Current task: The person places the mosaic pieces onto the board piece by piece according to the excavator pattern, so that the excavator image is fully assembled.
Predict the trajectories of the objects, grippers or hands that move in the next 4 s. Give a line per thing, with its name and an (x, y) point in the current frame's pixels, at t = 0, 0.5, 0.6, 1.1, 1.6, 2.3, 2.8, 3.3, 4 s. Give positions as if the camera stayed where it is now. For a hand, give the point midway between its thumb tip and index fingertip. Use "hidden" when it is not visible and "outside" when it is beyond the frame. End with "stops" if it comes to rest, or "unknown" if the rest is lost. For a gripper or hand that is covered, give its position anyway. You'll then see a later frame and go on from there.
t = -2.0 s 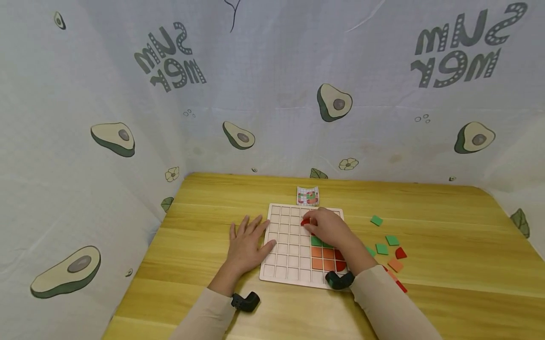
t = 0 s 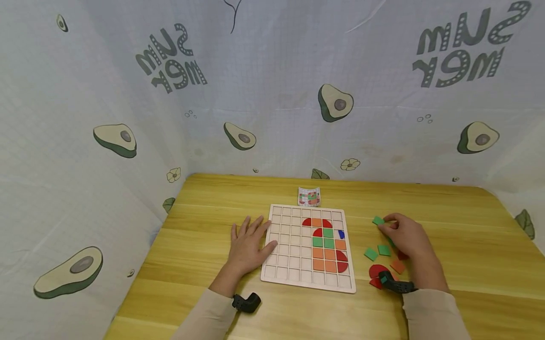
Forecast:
green square tile: (378, 221) (372, 218) (368, 218) (342, 217) (312, 230) (307, 231) stops
right hand: (395, 225) (386, 221) (382, 220) (356, 220) (325, 234) (320, 235) (320, 235) (331, 232) (375, 247)

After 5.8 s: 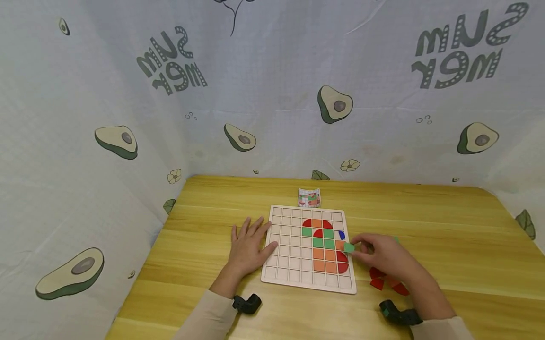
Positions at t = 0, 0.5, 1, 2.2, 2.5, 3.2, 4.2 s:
green square tile: (348, 247) (321, 247) (307, 243) stops
right hand: (360, 253) (333, 252) (319, 247) (351, 248) (372, 253) (392, 275) (377, 274)

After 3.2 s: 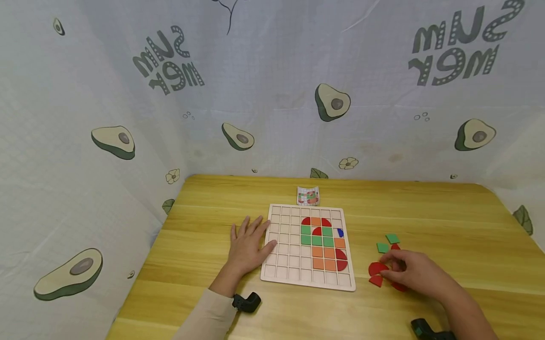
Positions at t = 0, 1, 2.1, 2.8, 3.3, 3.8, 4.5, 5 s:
red quarter-circle tile: (374, 268) (364, 264) (307, 251) stops
right hand: (390, 272) (376, 271) (319, 255) (314, 254) (329, 254) (371, 259) (391, 272) (391, 271)

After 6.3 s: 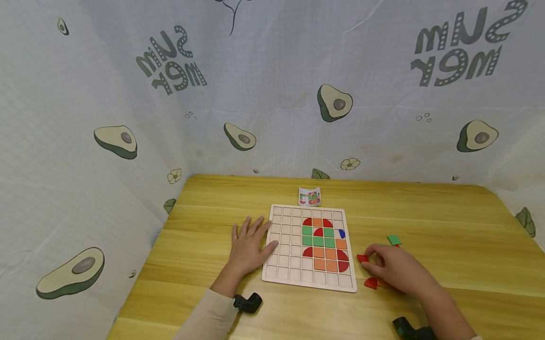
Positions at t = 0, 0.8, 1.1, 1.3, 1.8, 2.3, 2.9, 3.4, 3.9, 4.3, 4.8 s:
red quarter-circle tile: (363, 259) (315, 266) (308, 263) stops
orange square tile: (382, 282) (382, 282) (382, 282) (382, 282) (382, 282) (382, 282) (382, 282) (382, 282) (382, 275) (381, 272) (358, 259)
right hand: (373, 267) (326, 272) (319, 268) (318, 267) (319, 266) (325, 266) (359, 262) (390, 263) (395, 281) (392, 278) (368, 266)

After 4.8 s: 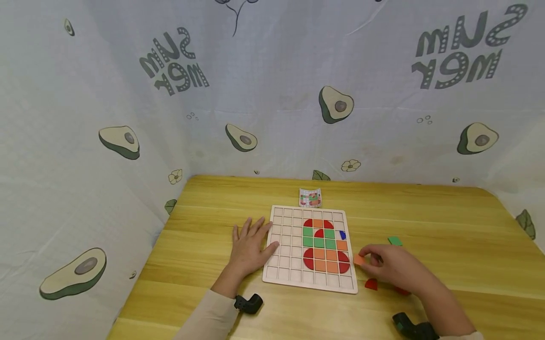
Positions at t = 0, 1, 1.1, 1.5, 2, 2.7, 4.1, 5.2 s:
orange square tile: (359, 260) (305, 236) (302, 234) (298, 231) stops
green square tile: (385, 250) (385, 250) (385, 250) (385, 250) (385, 250) hidden (380, 248) (300, 234)
right hand: (369, 267) (316, 239) (314, 237) (308, 233) (309, 234) (353, 242) (394, 255) (313, 238)

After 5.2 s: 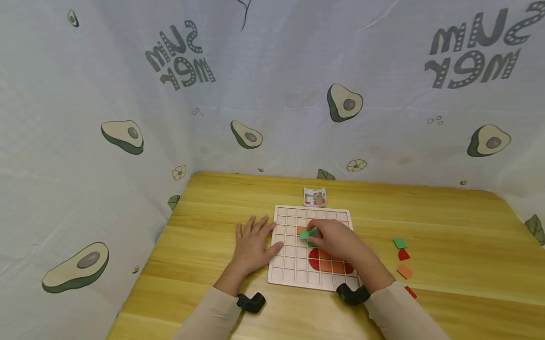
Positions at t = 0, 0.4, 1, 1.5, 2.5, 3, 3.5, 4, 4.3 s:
green square tile: (305, 234) (293, 232) stops
red quarter-circle tile: (404, 255) (404, 255) (404, 255) (404, 255) (403, 255) (402, 254) (398, 252) (387, 250) (381, 250)
right hand: (318, 239) (305, 235) (303, 232) (311, 230) (374, 242) (413, 254) (413, 255) (402, 255) (395, 256)

